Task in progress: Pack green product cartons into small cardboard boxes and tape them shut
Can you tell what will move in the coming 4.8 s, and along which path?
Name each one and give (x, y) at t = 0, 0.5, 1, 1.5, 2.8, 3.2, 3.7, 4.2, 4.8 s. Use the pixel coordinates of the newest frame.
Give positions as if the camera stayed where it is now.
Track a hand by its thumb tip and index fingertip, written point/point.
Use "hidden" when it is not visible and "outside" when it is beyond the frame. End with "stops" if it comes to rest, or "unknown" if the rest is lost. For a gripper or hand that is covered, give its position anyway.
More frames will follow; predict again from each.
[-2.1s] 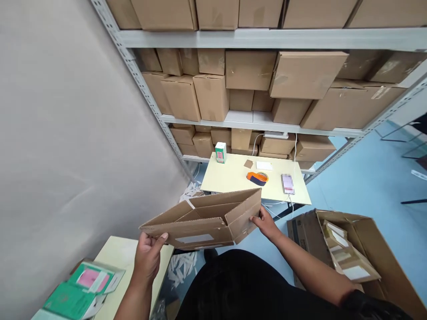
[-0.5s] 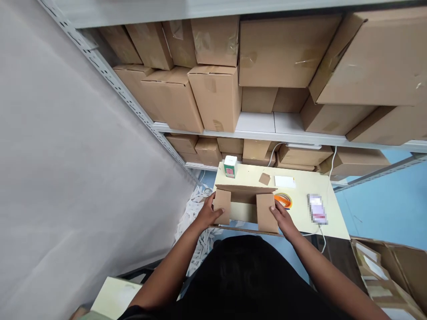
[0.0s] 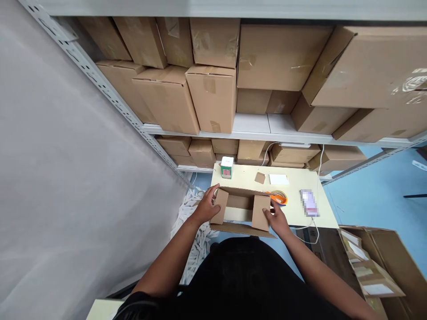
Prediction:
small brown cardboard box: (242, 211) (243, 203) (237, 205) (236, 205) (248, 209) (246, 207) (246, 207) (250, 208) (252, 207)
orange and blue tape dispenser: (278, 198) (278, 198) (278, 198) (278, 198) (248, 200) (240, 197) stops
left hand: (217, 206)/(219, 184) (221, 199)/(225, 188) (217, 204)/(218, 195) (219, 204)/(217, 197) (228, 194)/(230, 199) (227, 192)/(231, 196) (214, 197)/(217, 199) (227, 208)/(225, 192) (236, 210)/(231, 191)
right hand: (265, 209)/(266, 199) (264, 203)/(263, 194) (257, 223)/(258, 205) (258, 208)/(261, 203) (249, 198)/(254, 204) (241, 197)/(250, 202) (242, 198)/(249, 199) (241, 198)/(246, 196) (242, 198)/(250, 197)

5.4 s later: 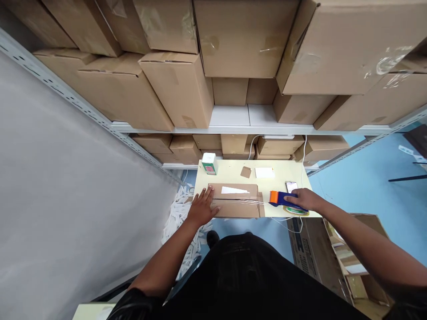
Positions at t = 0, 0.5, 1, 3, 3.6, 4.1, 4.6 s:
small brown cardboard box: (234, 200) (233, 200) (233, 201) (250, 189) (245, 197) (246, 200) (256, 208)
orange and blue tape dispenser: (287, 201) (275, 207) hidden hidden hidden hidden hidden
left hand: (218, 207)/(214, 189) (218, 207)/(214, 188) (218, 207)/(213, 189) (220, 206)/(220, 197) (218, 204)/(216, 200) unknown
right hand: (283, 197)/(292, 203) (267, 197)/(273, 205) unknown

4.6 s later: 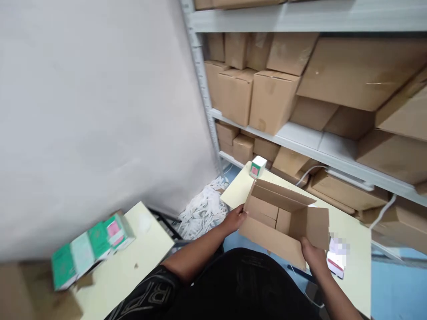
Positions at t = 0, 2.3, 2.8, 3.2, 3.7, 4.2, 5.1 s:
small brown cardboard box: (280, 222) outside outside outside outside (155, 309) (264, 229)
wad of white paper scraps: hidden hidden hidden outside outside (126, 308) (246, 222)
left hand: (248, 213)/(250, 207) outside outside outside outside outside (203, 225)/(206, 220)

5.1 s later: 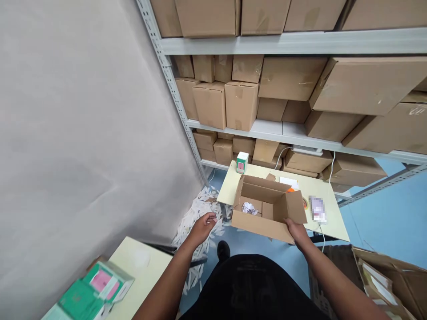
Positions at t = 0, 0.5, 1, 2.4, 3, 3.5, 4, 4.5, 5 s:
small brown cardboard box: (266, 209) (259, 187) (253, 188) (253, 188) (256, 186) (253, 188) (257, 190) (234, 220) (179, 284)
green and white product carton: (242, 163) (242, 163) (240, 163) (257, 177) (252, 177) (256, 181) (260, 186) (228, 231) outside
wad of white paper scraps: (250, 209) (247, 189) (249, 190) (249, 190) hidden hidden (254, 201) (230, 243) hidden
left hand: (217, 219)/(217, 216) (228, 167)/(228, 167) (248, 157)/(243, 152) (247, 170)/(246, 171) (237, 175)/(234, 165) (230, 182)/(232, 182) (248, 201)/(242, 199) (221, 266)/(213, 257) outside
right hand: (285, 218)/(285, 215) (277, 194)/(279, 194) (304, 216)/(302, 218) (270, 179)/(272, 180) (279, 189)/(287, 189) (286, 192)/(286, 193) (281, 187)/(279, 188) (253, 219)/(253, 219) (188, 304)/(193, 296)

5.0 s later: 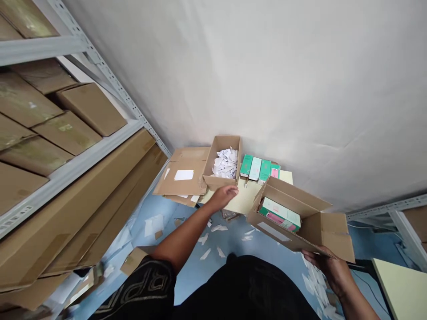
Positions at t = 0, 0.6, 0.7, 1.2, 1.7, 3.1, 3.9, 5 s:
small brown cardboard box: (294, 222) (271, 198) (272, 195) (265, 194) (259, 190) outside outside outside
green and white product carton: (280, 215) (263, 198) (262, 196) (258, 194) (257, 190) (403, 316) outside outside
wad of white paper scraps: hidden hidden hidden (228, 167) (251, 192) outside outside hidden
left hand: (237, 191)/(238, 189) (225, 179)/(223, 170) (229, 181)/(226, 173) (224, 173)/(226, 167) (242, 178)/(247, 168) (380, 278)/(364, 266) outside outside
right hand: (314, 246)/(312, 247) (287, 214)/(286, 216) (287, 210)/(286, 213) (281, 206)/(282, 208) (278, 210)/(278, 210) outside outside outside

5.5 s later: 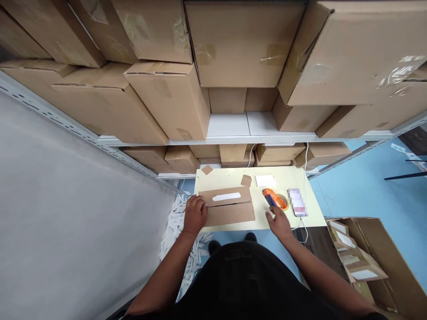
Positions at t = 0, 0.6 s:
right hand: (267, 211)/(267, 207) (278, 198)/(278, 202)

